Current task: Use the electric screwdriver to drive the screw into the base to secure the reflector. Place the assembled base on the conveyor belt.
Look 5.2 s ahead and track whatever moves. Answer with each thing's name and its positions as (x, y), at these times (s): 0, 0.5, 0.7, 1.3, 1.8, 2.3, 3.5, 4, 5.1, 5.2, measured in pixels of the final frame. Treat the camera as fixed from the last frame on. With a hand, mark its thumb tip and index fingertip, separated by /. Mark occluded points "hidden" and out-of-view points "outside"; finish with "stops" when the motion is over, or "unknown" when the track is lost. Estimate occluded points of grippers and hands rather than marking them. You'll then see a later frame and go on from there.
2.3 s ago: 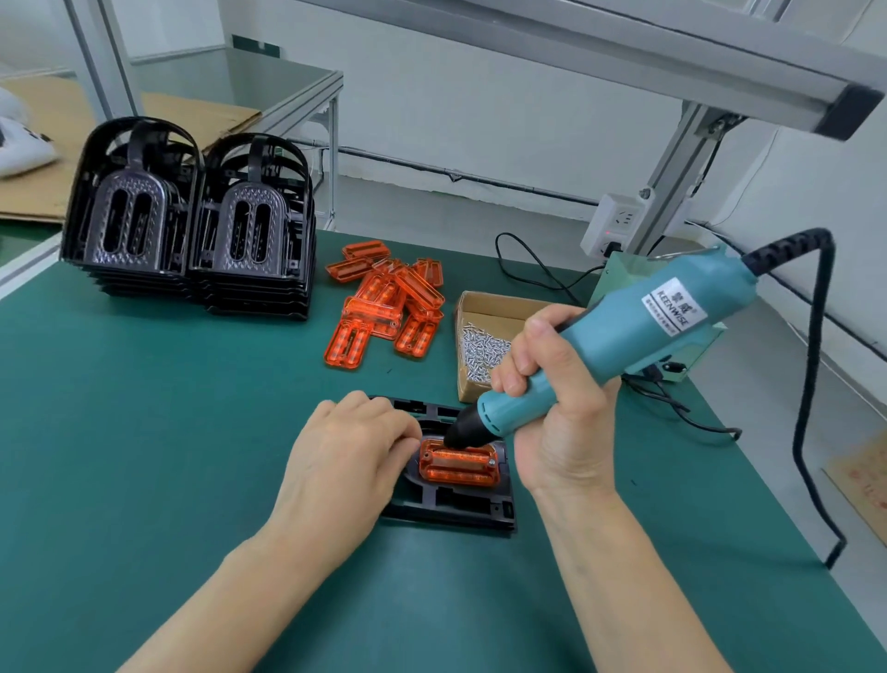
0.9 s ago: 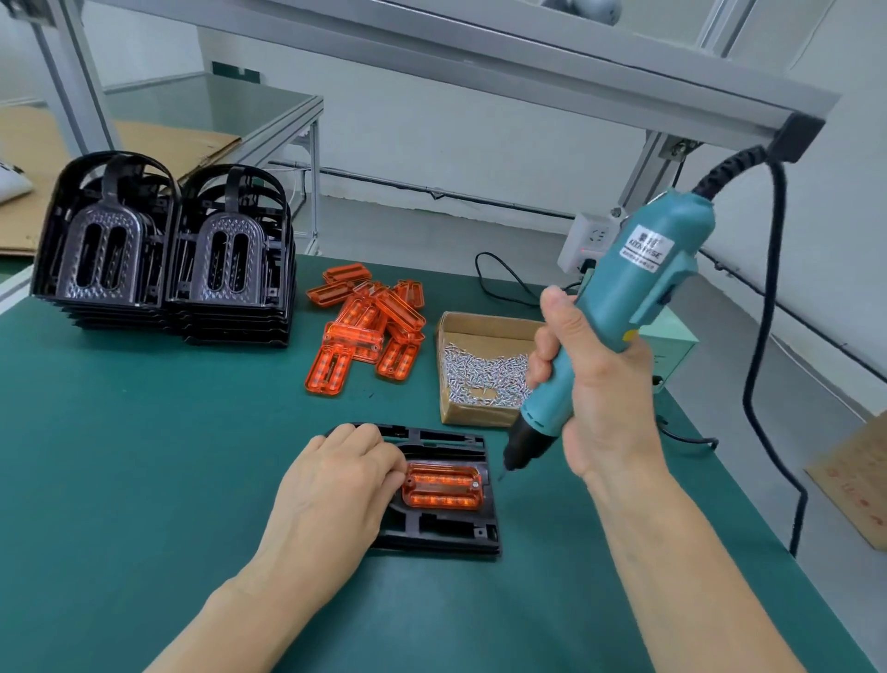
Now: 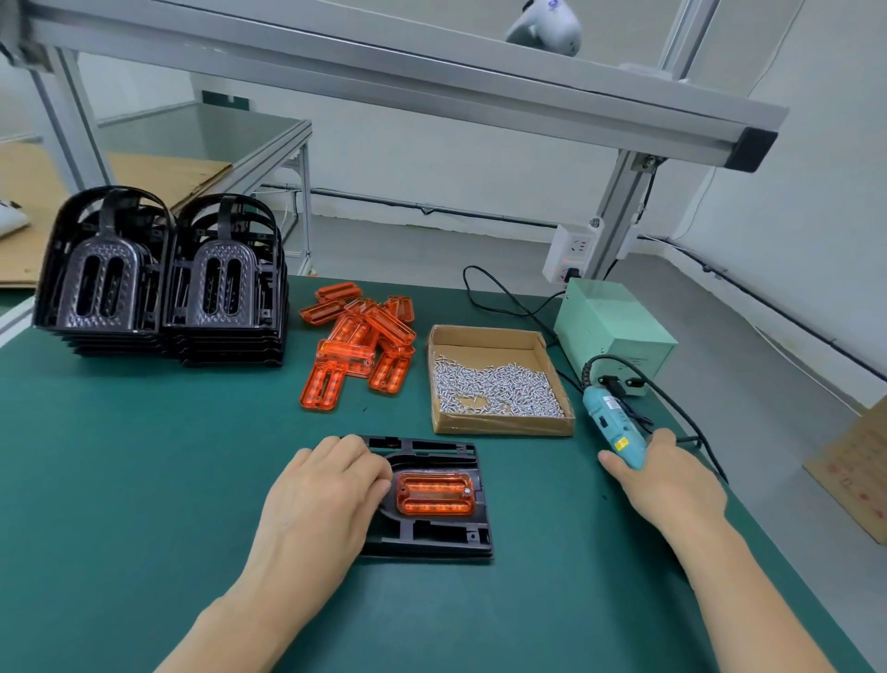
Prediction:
teal electric screwdriver: (646, 469) (655, 488) (655, 488) (655, 488) (655, 488) (655, 488) hidden hidden hidden hidden
black base with fitted orange reflector: (405, 500) (400, 499) (402, 499) (423, 439) (371, 446) (311, 446) (95, 435) outside outside outside
left hand: (381, 475)/(382, 496) (342, 472)/(345, 487) (325, 472)/(329, 489) (330, 476)/(341, 489) (326, 490)/(366, 471) (270, 454)/(233, 406) outside outside unknown
right hand: (605, 446)/(655, 457) (437, 442)/(431, 412) (405, 457)/(399, 419) (441, 408)/(453, 404) (389, 421)/(412, 409) (339, 469)/(346, 403) (73, 446)/(89, 373) outside outside outside

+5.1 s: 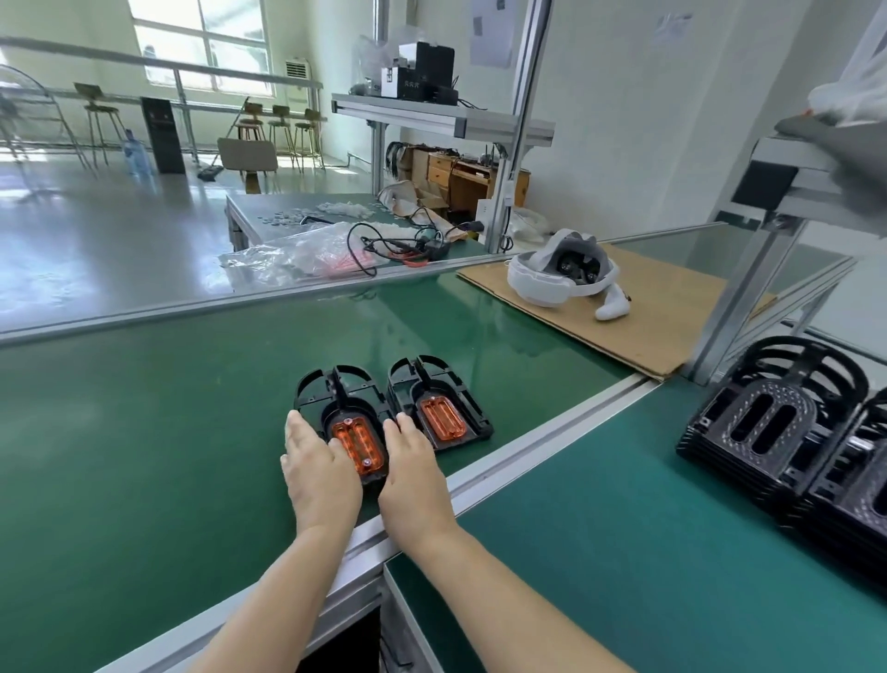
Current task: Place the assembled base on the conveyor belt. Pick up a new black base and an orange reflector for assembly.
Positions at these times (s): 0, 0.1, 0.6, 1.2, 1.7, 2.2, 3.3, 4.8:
black base with fitted orange reflector: (346, 425) (347, 424) (358, 423) (383, 413) (378, 413) (378, 413) (378, 413) hidden
black plastic base: (862, 465) (862, 465) (862, 465) (862, 465) (862, 465) (862, 465) outside outside
left hand: (326, 440)/(288, 410) (326, 439)/(287, 411) (337, 432)/(301, 400) (377, 414)/(342, 388) (412, 403)/(379, 376) (628, 425)/(602, 381) (861, 545)/outside outside
right hand: (399, 471)/(387, 409) (396, 468)/(388, 406) (403, 440)/(401, 396) (432, 431)/(426, 389) (436, 423)/(455, 389) (645, 461)/(667, 422) outside outside

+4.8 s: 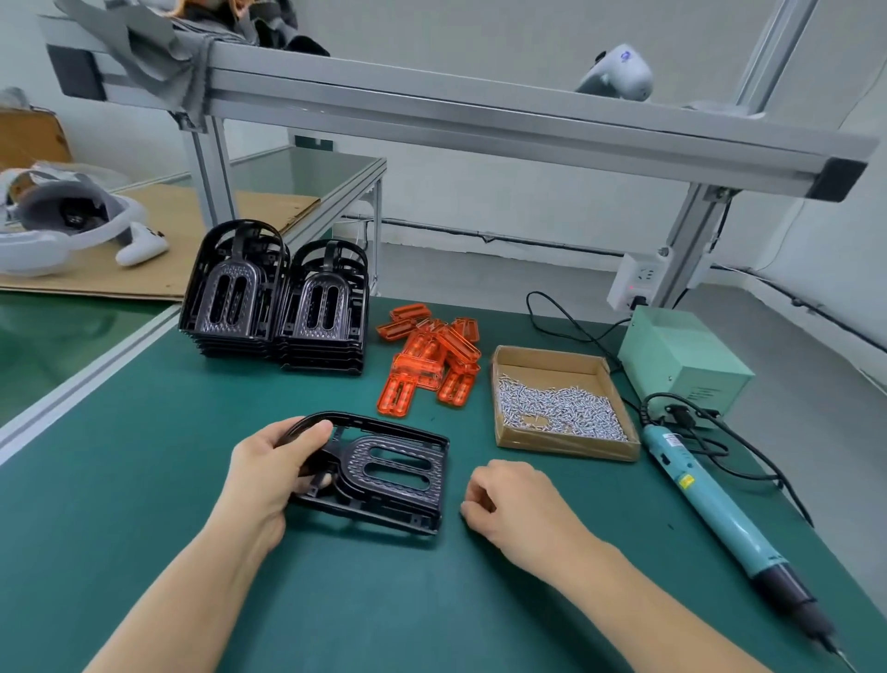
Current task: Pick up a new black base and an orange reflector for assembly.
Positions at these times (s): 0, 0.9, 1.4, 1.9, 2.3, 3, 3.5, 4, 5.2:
black plastic base: (367, 472) (365, 470) (414, 450) (442, 475) (430, 500) (430, 504) stops
orange reflector: (396, 395) (396, 395) (396, 395) (396, 395) (396, 395) (386, 395) (443, 389) (492, 408) (502, 461)
left hand: (330, 425)/(327, 422) (321, 424)/(297, 406) (364, 417)/(368, 393) (357, 473)/(384, 463) (346, 504)/(362, 521) (407, 405)/(380, 382) (447, 409)/(452, 401) (488, 440)/(485, 410) (413, 422)/(419, 404)
right hand: (461, 496)/(470, 508) (435, 483)/(442, 479) (504, 378)/(510, 350) (461, 514)/(479, 498) (464, 559)/(471, 545) (475, 474)/(463, 459) (497, 398)/(491, 372) (519, 410)/(507, 394) (498, 446)/(496, 448)

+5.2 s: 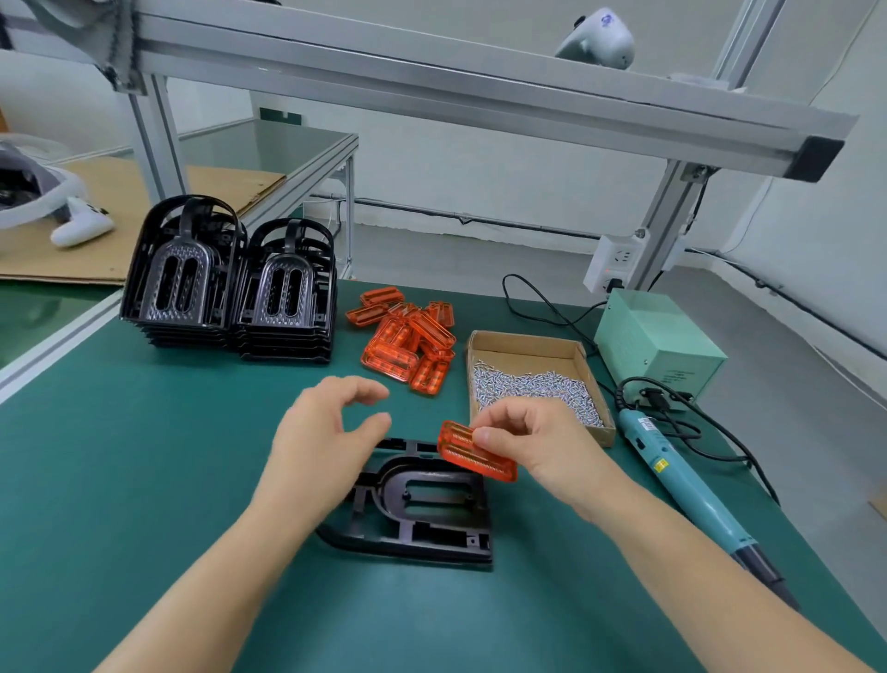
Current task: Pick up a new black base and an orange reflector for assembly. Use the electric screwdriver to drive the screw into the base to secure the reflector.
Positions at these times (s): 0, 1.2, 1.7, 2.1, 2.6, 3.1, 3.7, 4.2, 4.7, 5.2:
teal electric screwdriver: (696, 500) (696, 500) (696, 500) (696, 500) (710, 478) (760, 351) (744, 347) (759, 326) (770, 334) (757, 325)
black plastic base: (407, 502) (415, 501) (418, 498) (416, 497) (428, 501) (435, 506) stops
orange reflector: (477, 452) (444, 498) (448, 495) (452, 494) (470, 496) stops
left hand: (381, 414)/(388, 396) (393, 442)/(418, 437) (388, 439)/(408, 428) (450, 472)/(457, 433) (472, 462)/(481, 437) (515, 399)/(518, 399) (521, 394)/(522, 403) (508, 398)/(513, 396) (510, 381)/(514, 386) (516, 414)/(526, 403)
right hand: (472, 437)/(469, 440) (442, 476)/(445, 477) (473, 489)/(466, 449) (670, 494)/(704, 447) (669, 497)/(671, 478) (693, 342)/(710, 311) (676, 326)/(693, 321) (696, 292)/(719, 296) (704, 302)/(727, 310) (714, 279)/(734, 289)

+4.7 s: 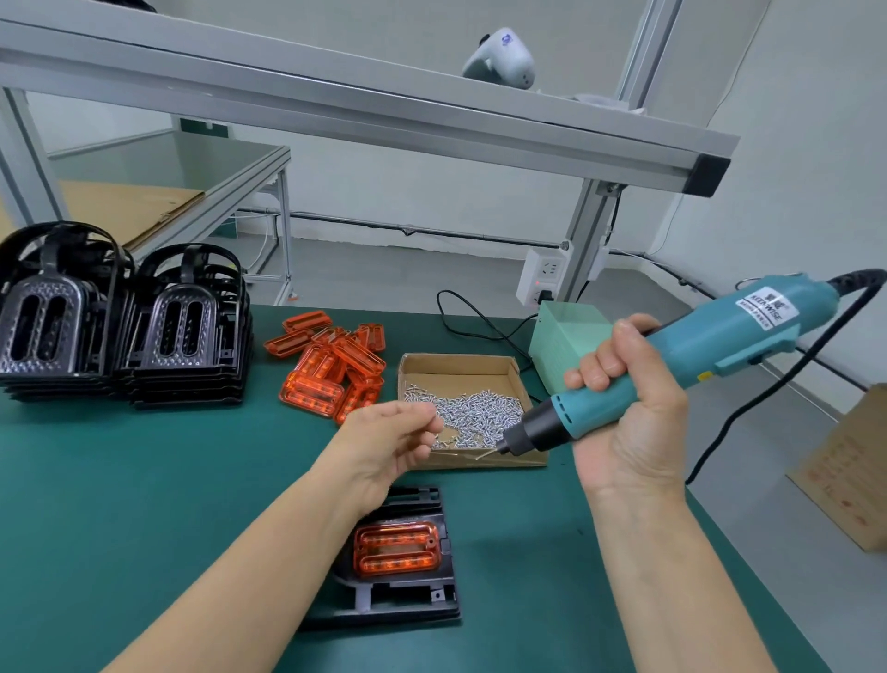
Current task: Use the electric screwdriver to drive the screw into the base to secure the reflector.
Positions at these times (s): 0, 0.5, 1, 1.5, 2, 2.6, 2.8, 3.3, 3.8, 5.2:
teal electric screwdriver: (668, 361) (651, 357) (653, 363) (650, 367) (638, 378) (522, 399) (515, 399) (462, 404) (449, 407) (645, 384)
small silver screw: (438, 420) (435, 444) (441, 448) (444, 457) (445, 482) (435, 536) (433, 537) (428, 543) stops
left hand: (435, 411)/(440, 416) (431, 457)/(442, 443) (435, 462)/(448, 447) (437, 475)/(446, 464) (432, 504)/(402, 425) (400, 647)/(423, 584) (412, 616)/(439, 543) (416, 612)/(441, 540) (420, 612)/(441, 541) (438, 403)/(447, 410)
right hand: (610, 325)/(632, 333) (614, 305)/(633, 315) (613, 309)/(633, 320) (590, 327)/(611, 325) (578, 340)/(598, 341) (464, 394)/(479, 381) (457, 395)/(470, 381) (405, 423)/(414, 402) (393, 424)/(417, 414) (579, 347)/(599, 353)

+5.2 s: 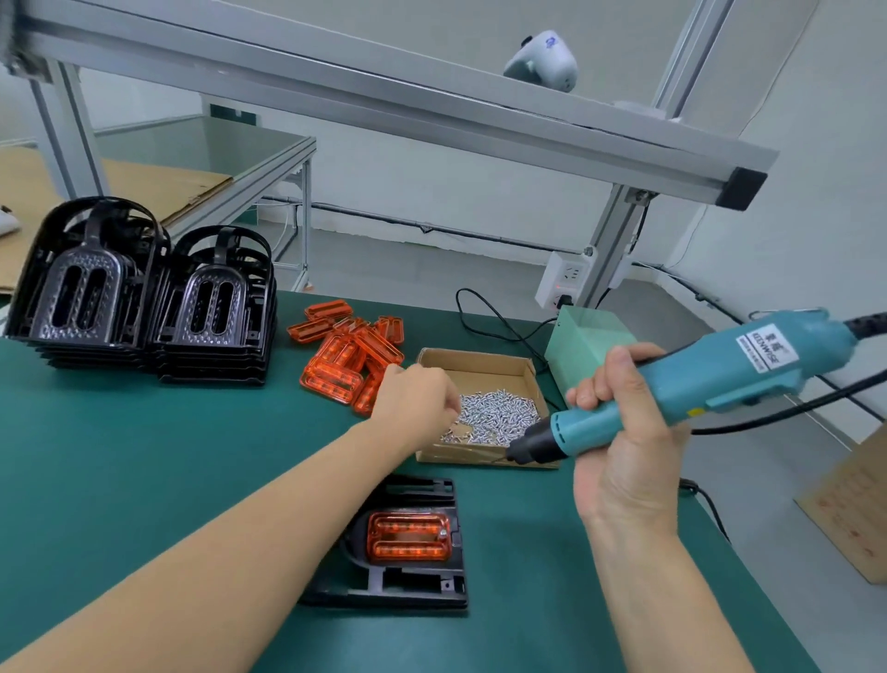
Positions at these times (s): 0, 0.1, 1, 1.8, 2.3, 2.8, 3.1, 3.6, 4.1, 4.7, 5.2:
teal electric screwdriver: (676, 389) (679, 391) (693, 385) (666, 379) (658, 383) (655, 389) (661, 394) (585, 373) (470, 372) (419, 366) (423, 374)
small silver screw: hidden hidden (465, 423) (432, 471) (427, 477) (430, 480) (434, 473) (399, 502) (361, 535) (355, 535) (352, 538)
left hand: (456, 398)/(464, 405) (450, 406)/(459, 413) (465, 422)/(467, 418) (428, 483)/(440, 484) (424, 486)/(435, 485) (425, 489)/(437, 487) (432, 482)/(443, 472) (390, 529)/(369, 434) (385, 596)/(372, 450) (393, 584)/(377, 454) (391, 584)/(374, 452)
right hand: (607, 350)/(627, 358) (610, 354)/(630, 362) (628, 344)/(641, 355) (615, 326)/(630, 346) (604, 333)/(619, 352) (598, 341)/(615, 354) (599, 349)/(616, 356) (506, 354)/(526, 354) (394, 381)/(409, 380) (341, 388)/(354, 385) (346, 401)/(358, 387)

